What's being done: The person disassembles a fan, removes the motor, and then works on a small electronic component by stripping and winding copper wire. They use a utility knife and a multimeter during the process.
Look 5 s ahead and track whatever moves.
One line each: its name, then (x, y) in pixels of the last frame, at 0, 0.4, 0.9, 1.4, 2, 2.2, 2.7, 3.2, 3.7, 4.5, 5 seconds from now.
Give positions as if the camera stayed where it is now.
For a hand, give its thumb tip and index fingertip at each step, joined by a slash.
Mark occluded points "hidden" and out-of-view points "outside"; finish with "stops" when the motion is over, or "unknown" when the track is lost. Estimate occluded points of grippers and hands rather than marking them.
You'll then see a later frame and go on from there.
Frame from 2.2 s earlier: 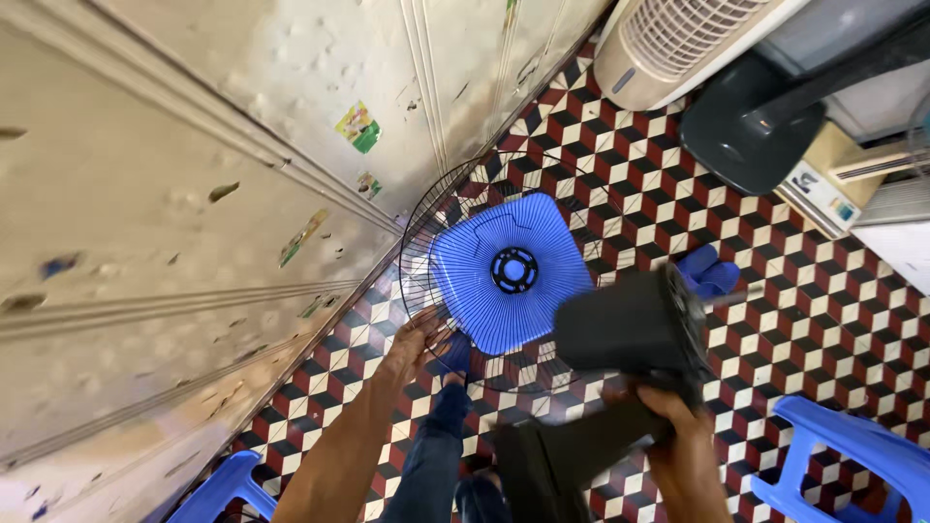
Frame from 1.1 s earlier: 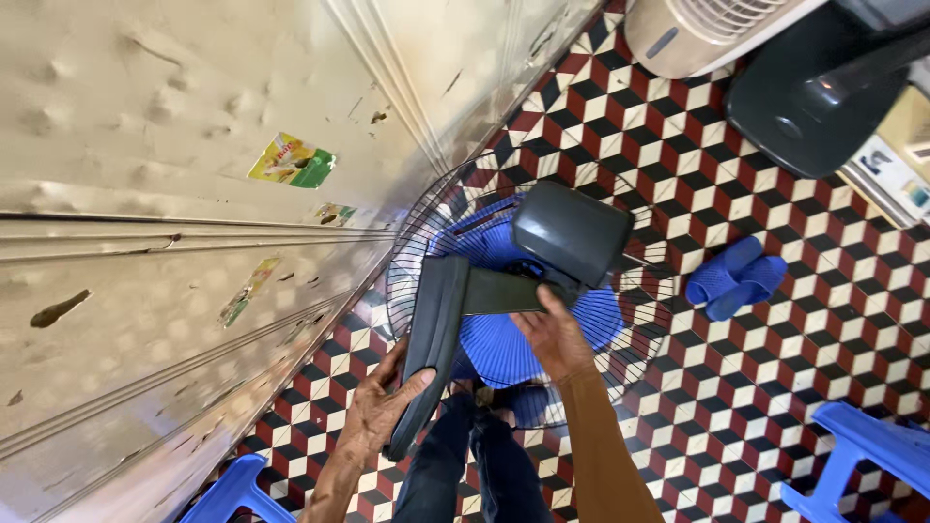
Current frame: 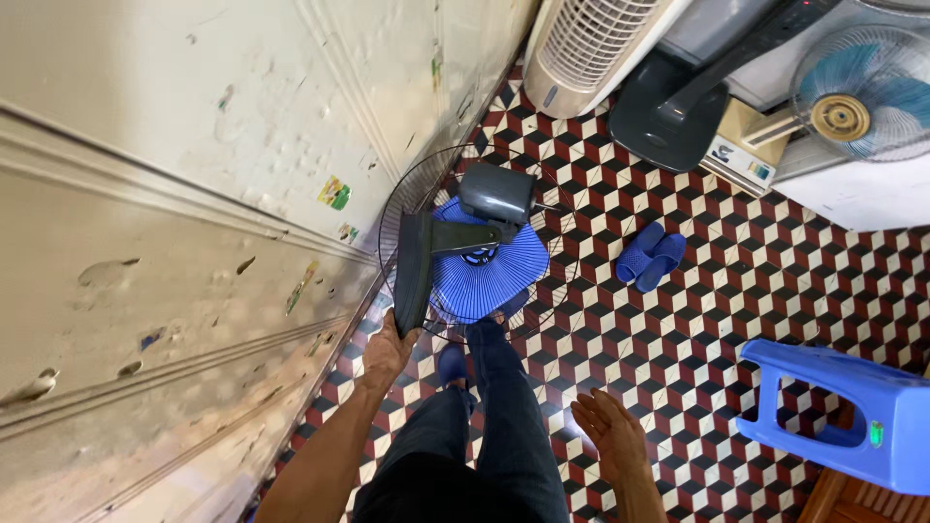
left hand: (426, 324)/(388, 299) (449, 325)/(414, 287) (641, 482)/(619, 483) outside outside (665, 509)/(639, 477) outside outside outside outside outside
right hand: (603, 393)/(592, 392) (618, 436)/(608, 424) outside outside outside outside outside outside outside outside outside

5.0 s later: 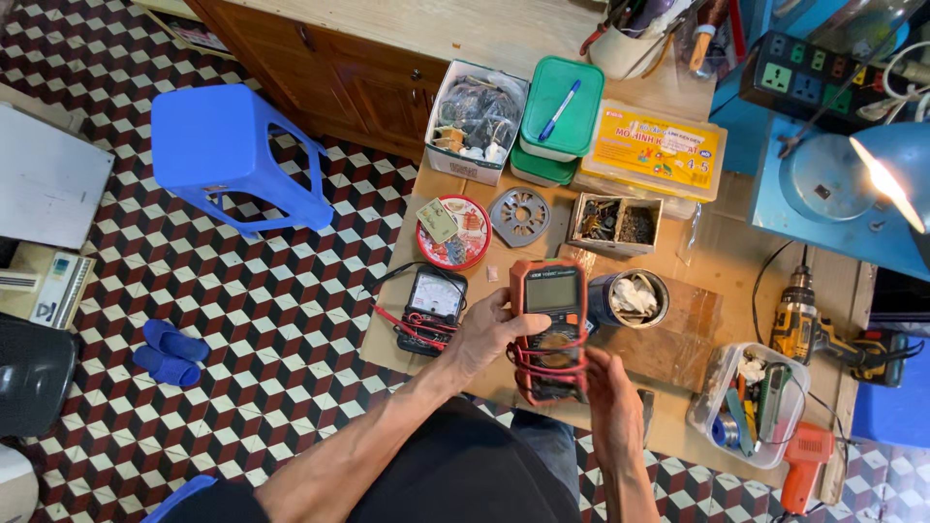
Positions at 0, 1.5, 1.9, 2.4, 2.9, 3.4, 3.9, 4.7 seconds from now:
orange digital multimeter with leads: (551, 330) (427, 308) stops
gray slotted motor cover: (519, 216) (519, 216) (519, 216) (519, 216) (529, 223) (604, 258) outside outside
wooden-handled hammer: (644, 407) (644, 407) (620, 398) (601, 393) stops
left hand: (540, 321)/(541, 301) (419, 286)/(422, 281) (417, 282)/(420, 284) (428, 270)/(408, 249) (549, 253)/(514, 189) (599, 303)/(584, 216) outside outside
right hand: (619, 361)/(587, 347) (560, 294)/(554, 285) (543, 344)/(551, 328) (553, 422)/(559, 415) (561, 482)/(568, 483) (591, 505)/(596, 498) outside outside

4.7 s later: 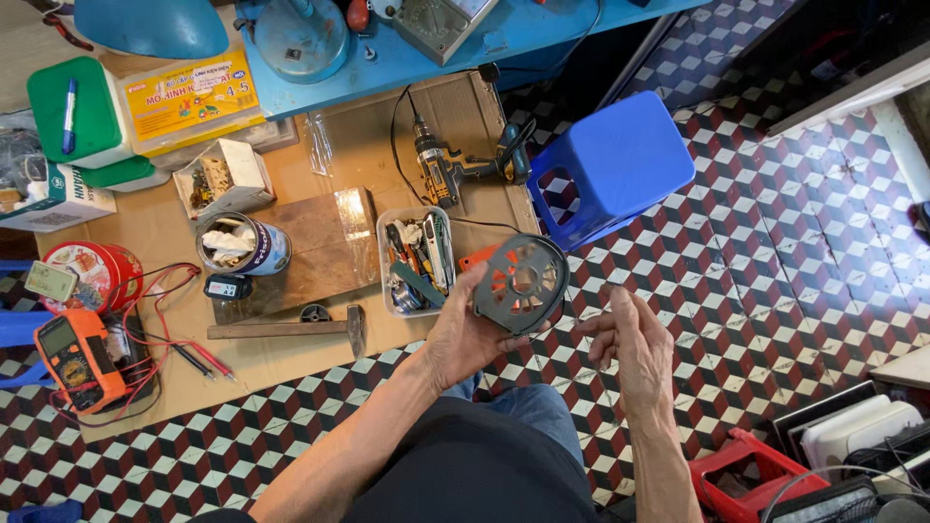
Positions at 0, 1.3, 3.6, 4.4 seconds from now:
gray slotted motor cover: (520, 283) (556, 90) hidden hidden
left hand: (485, 269)/(531, 272) (454, 202)/(512, 186) (453, 140)/(454, 138) (416, 251)/(429, 238)
right hand: (619, 294)/(599, 297) (596, 100)/(591, 112) outside (430, 12)/(442, 26)

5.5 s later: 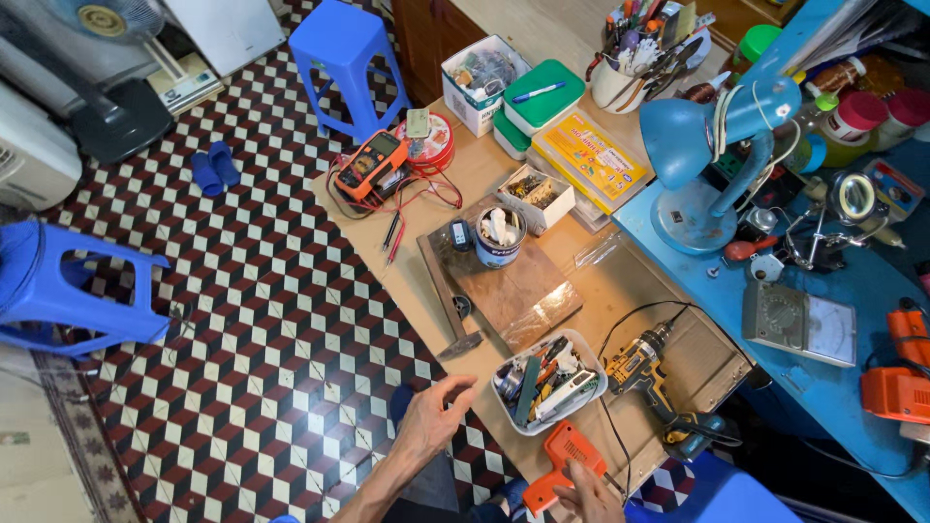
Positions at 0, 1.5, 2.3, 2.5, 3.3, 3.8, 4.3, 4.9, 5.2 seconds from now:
small two-compartment box of screws: (535, 196) (546, 232) stops
blue tin can with white scraps: (497, 234) (497, 234) (497, 234) (497, 234) (500, 264) (498, 267) (499, 268) (506, 262) (507, 259)
left hand: (469, 390)/(469, 376) (546, 208)/(550, 198) (517, 193)/(523, 192) (504, 227)/(502, 231) (487, 295)/(513, 241) (485, 296)/(510, 241) (485, 295)/(511, 240) (491, 290)/(515, 235) (495, 284)/(519, 230)
right hand: (577, 457)/(567, 453) (481, 421)/(489, 442) (457, 447)/(468, 462) (460, 430)/(471, 444) (463, 382)/(478, 390) (456, 393)/(470, 392) (463, 387)/(478, 395) (470, 389)/(483, 395) (473, 379)/(485, 386)

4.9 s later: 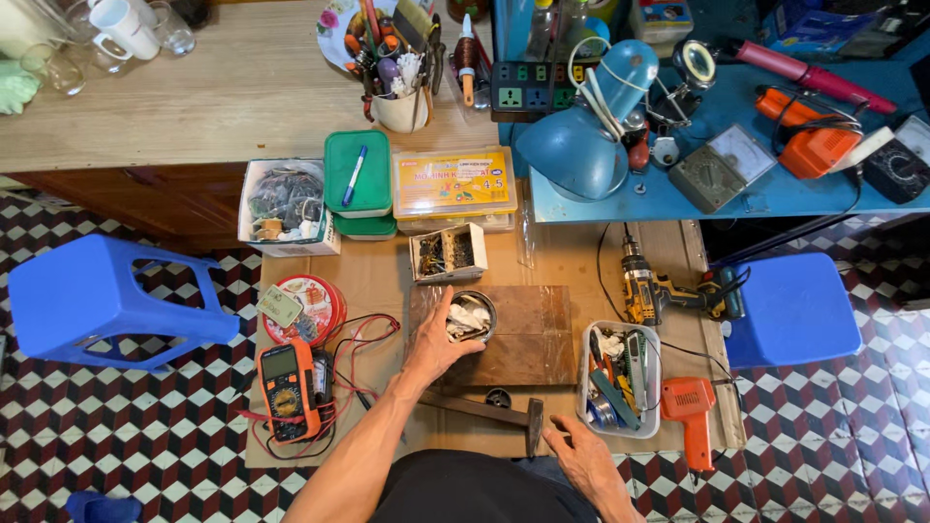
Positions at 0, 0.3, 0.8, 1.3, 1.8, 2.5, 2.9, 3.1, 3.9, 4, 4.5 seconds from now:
left hand: (480, 348)/(445, 286) (477, 341)/(442, 280) (476, 341)/(442, 279) (478, 339)/(441, 278) (484, 345)/(446, 284) (483, 348)/(447, 289) (485, 345)/(446, 285) (485, 337)/(445, 277) (355, 430)/(364, 423) (342, 441)/(360, 446) (328, 294)/(280, 282)
right hand: (548, 432)/(555, 419) (537, 418)/(544, 408) (538, 412)/(545, 401) (529, 405)/(540, 390) (532, 423)/(545, 404) (547, 440)/(553, 429) (544, 438)/(553, 426) (528, 415)/(540, 401) (488, 384)/(491, 364) (483, 377)/(484, 356) (451, 339)/(474, 278)

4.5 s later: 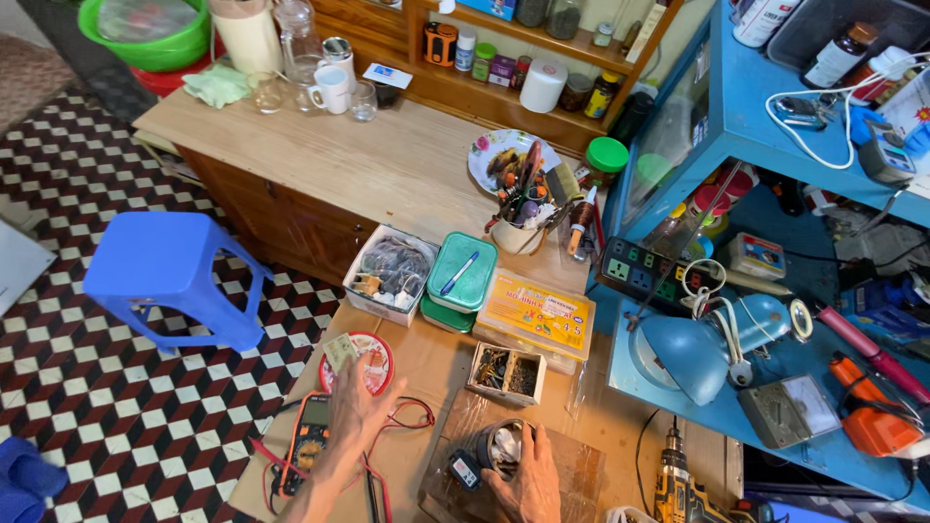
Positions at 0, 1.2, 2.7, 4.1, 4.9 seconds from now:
blue tin can with white scraps: (506, 447) (504, 474) (507, 489) hidden hidden
left hand: (402, 384)/(364, 353) (412, 322)/(373, 270) (481, 419)/(479, 398) outside outside
right hand: (487, 475)/(528, 422) (477, 495)/(525, 446) outside outside outside

